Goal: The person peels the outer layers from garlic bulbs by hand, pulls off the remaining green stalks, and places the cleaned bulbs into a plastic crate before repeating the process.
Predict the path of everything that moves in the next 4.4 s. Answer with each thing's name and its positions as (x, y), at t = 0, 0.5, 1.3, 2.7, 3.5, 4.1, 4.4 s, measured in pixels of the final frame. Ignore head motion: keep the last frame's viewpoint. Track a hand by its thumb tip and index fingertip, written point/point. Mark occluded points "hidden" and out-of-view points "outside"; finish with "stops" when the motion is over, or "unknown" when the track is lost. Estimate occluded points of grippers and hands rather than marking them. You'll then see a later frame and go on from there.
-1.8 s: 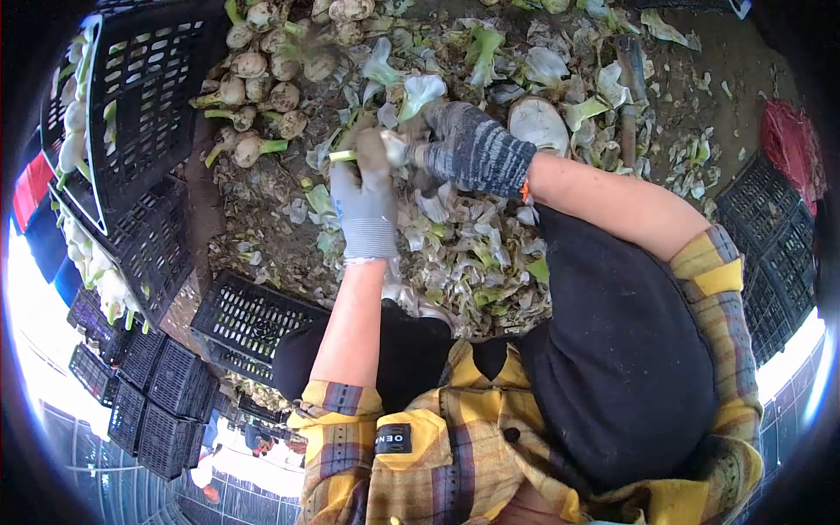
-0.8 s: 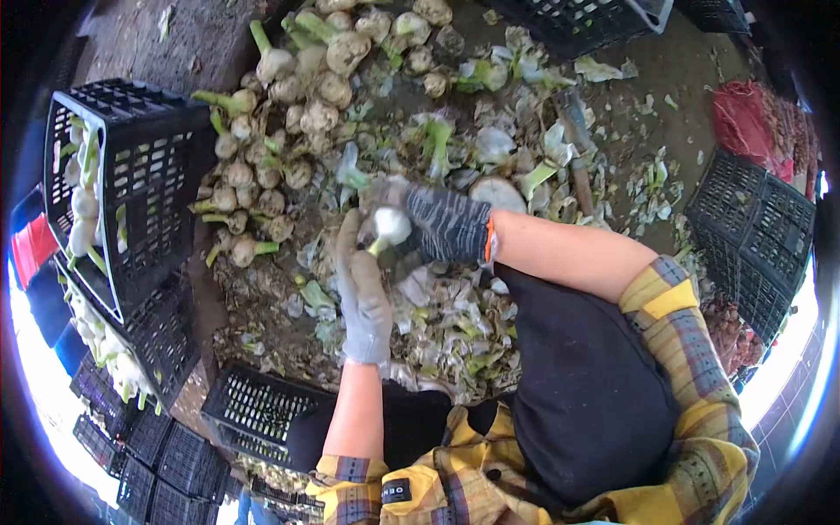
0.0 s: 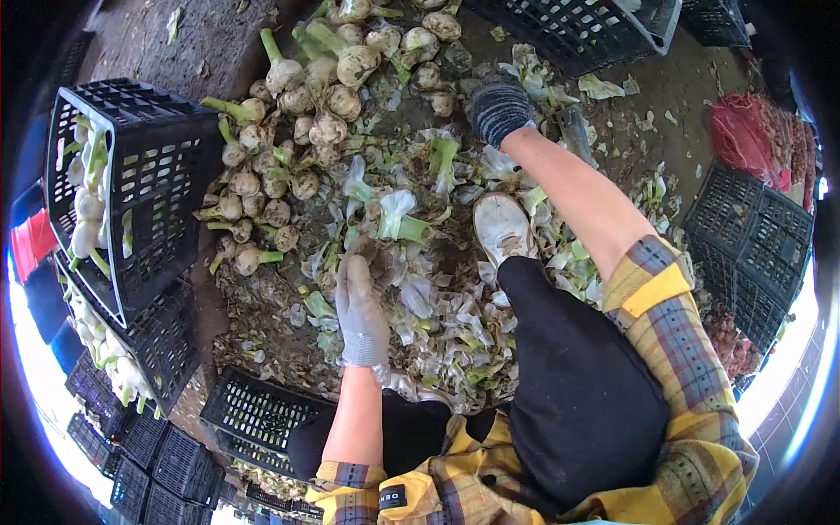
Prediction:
garlic bulb with green stalk: (444, 102) (367, 264) (373, 283) (376, 266) (374, 272) (367, 267) (361, 277)
left hand: (352, 259)/(363, 242) (337, 257)/(349, 235) (339, 271)/(343, 248) (349, 256)/(368, 247) (354, 259)/(372, 250) (373, 262)/(347, 243) (341, 260)/(353, 250)
right hand: (479, 104)/(481, 100) (396, 239)/(381, 217) (386, 266)/(394, 253) (392, 248)/(394, 240) (403, 261)/(394, 252) (396, 259)/(390, 247) (392, 265)/(378, 257)

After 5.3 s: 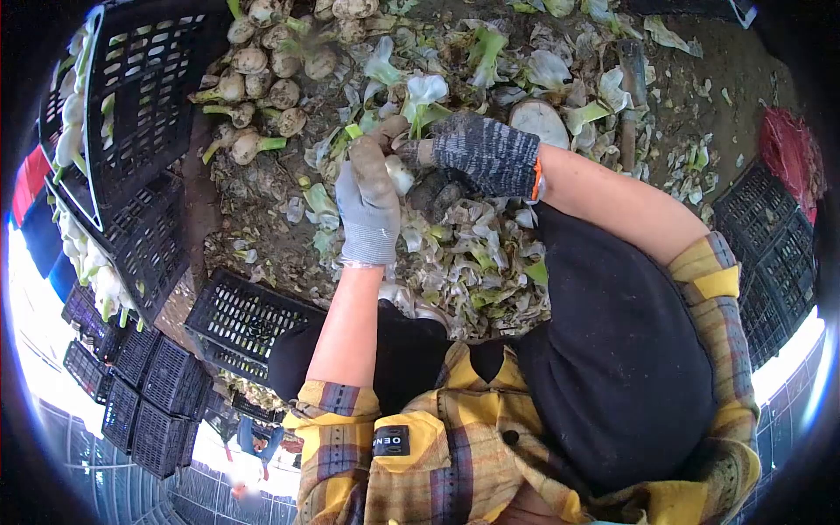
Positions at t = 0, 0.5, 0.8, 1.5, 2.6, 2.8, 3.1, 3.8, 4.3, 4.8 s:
garlic bulb with green stalk: (395, 173) (394, 165) (378, 156) (395, 161) (369, 167) (383, 160) (387, 160) (361, 160) (428, 145) hidden
left hand: (363, 137)/(393, 121) (371, 137)/(381, 115) (347, 134)/(370, 120) (369, 137)/(376, 123) (345, 139)/(363, 125) (347, 141)/(353, 132) (355, 133)/(359, 115) (328, 145)/(355, 126) (411, 147)/(383, 99) (368, 130)/(362, 116)
right hand: (413, 155)/(402, 162) (415, 166)/(406, 155) (422, 121)/(412, 130) (425, 166)/(394, 145) (392, 151)/(391, 162) (413, 152)/(417, 139) (407, 163)/(408, 159) (431, 149)/(431, 115) (418, 144)/(395, 122) outside

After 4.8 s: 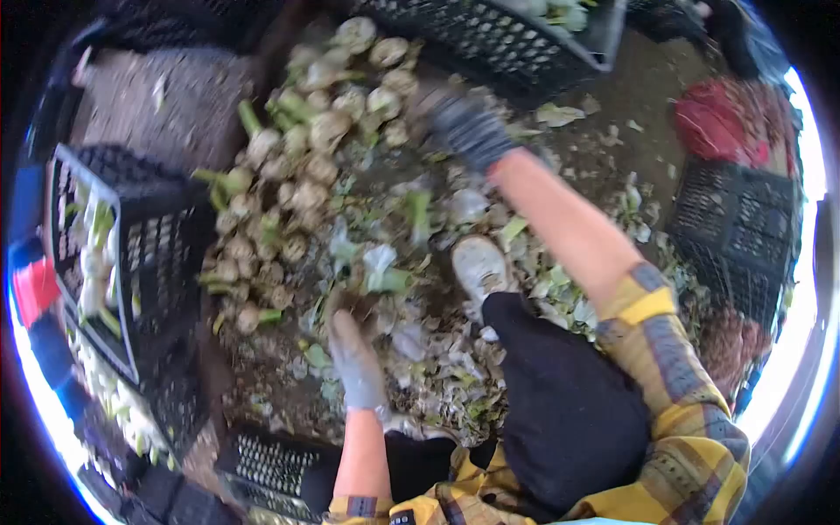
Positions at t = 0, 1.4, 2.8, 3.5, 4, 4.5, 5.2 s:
large garlic bulb with green stalk: (396, 133) (326, 438) (493, 466) (534, 244) (487, 271) (526, 214) (523, 220)
left hand: (339, 315)/(334, 299) outside/(361, 497) unknown
right hand: (424, 115)/(409, 113) (502, 482)/(495, 452) outside/(676, 521) (740, 406)/(721, 366) (696, 453)/(689, 399) (735, 406)/(724, 367) (725, 410)/(713, 377)

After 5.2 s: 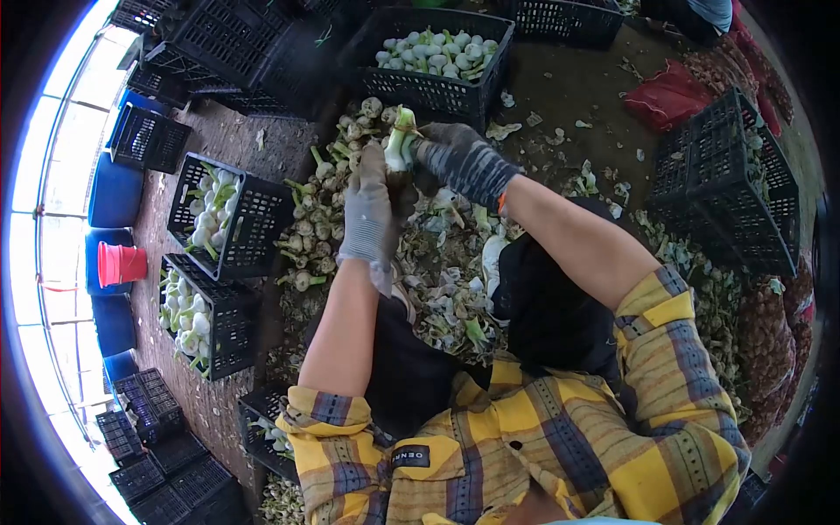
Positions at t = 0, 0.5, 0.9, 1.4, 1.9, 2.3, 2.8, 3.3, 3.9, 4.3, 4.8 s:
large garlic bulb with green stalk: (396, 154) (397, 157) (392, 166) (376, 166) (391, 165) (384, 157) (366, 172) (343, 197) (365, 203) (369, 185) (356, 198)
left hand: (373, 147)/(390, 155) (382, 157)/(370, 159) (373, 161)/(369, 159) (360, 161)/(382, 164) (382, 158)/(407, 149) (386, 166)/(374, 149) (344, 158)/(356, 151) (301, 171)/(341, 166) (339, 172)/(359, 165) (337, 167)/(350, 159) (328, 165)/(344, 155)
right hand: (417, 145)/(412, 142) (425, 127)/(423, 127) (446, 102)/(449, 111) (401, 164)/(406, 158) (408, 153)/(408, 153) (394, 164)/(403, 155) (404, 146)/(401, 145) (377, 189)/(387, 189) (386, 188)/(386, 189) (399, 158)/(402, 153) (383, 186)/(373, 175)

